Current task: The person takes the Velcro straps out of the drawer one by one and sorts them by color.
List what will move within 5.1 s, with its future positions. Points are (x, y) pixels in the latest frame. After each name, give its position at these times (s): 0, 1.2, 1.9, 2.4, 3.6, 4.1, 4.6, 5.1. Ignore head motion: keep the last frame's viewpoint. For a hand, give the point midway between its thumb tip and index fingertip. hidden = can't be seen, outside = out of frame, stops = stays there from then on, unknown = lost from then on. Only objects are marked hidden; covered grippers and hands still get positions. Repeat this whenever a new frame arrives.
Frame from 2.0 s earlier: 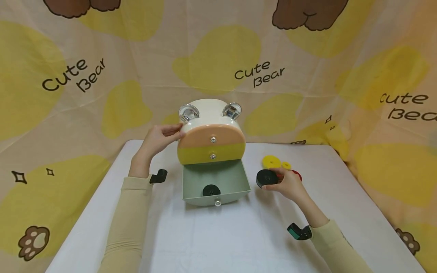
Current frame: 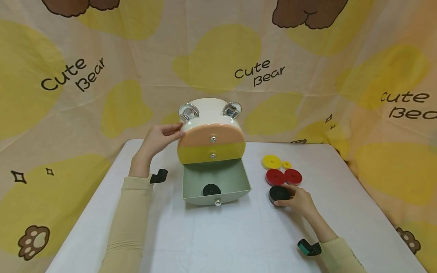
right hand: (277, 195) (278, 194) (282, 185) (270, 179) (221, 176) (215, 183) (214, 189) (209, 189)

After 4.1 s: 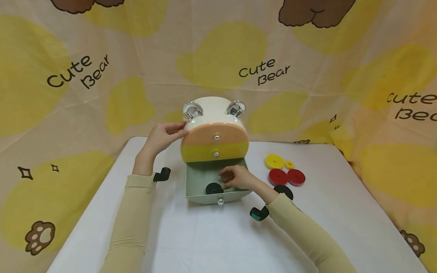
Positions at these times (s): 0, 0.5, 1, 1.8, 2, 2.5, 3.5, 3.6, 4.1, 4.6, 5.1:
black Velcro strap roll: (214, 189) (214, 189) (212, 187) (212, 187) (212, 187) (213, 182) (228, 175) (230, 174) (240, 172) (253, 171) (266, 173)
right hand: (217, 182) (217, 188) (212, 188) (211, 189) (211, 189) (211, 184) (226, 175) (228, 174) (238, 172) (251, 171) (265, 174)

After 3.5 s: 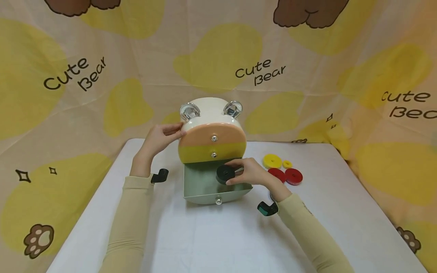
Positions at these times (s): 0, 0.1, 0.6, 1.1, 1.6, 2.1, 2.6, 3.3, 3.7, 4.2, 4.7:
black Velcro strap roll: (225, 174) (227, 174) (238, 172) (250, 170) (264, 173) (276, 176) (286, 179) (297, 188) (301, 192) stops
right hand: (223, 175) (225, 174) (236, 171) (249, 171) (262, 173) (275, 176) (286, 178) (297, 188) stops

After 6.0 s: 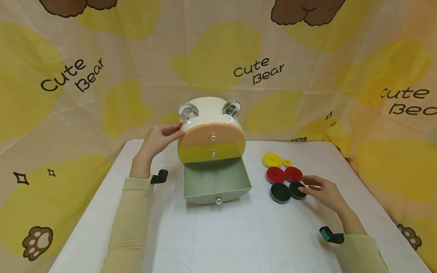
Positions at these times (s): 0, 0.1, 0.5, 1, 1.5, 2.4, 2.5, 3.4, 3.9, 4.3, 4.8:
green drawer with silver knob: (216, 183) (216, 183) (216, 183) (216, 183) (216, 183) (216, 183) (216, 183) (215, 179) (214, 174) (213, 170) (212, 169)
right hand: (299, 184) (297, 183) (283, 184) (265, 188) (241, 194) (217, 207) (216, 207) (215, 198) (213, 187) (211, 180) (210, 176)

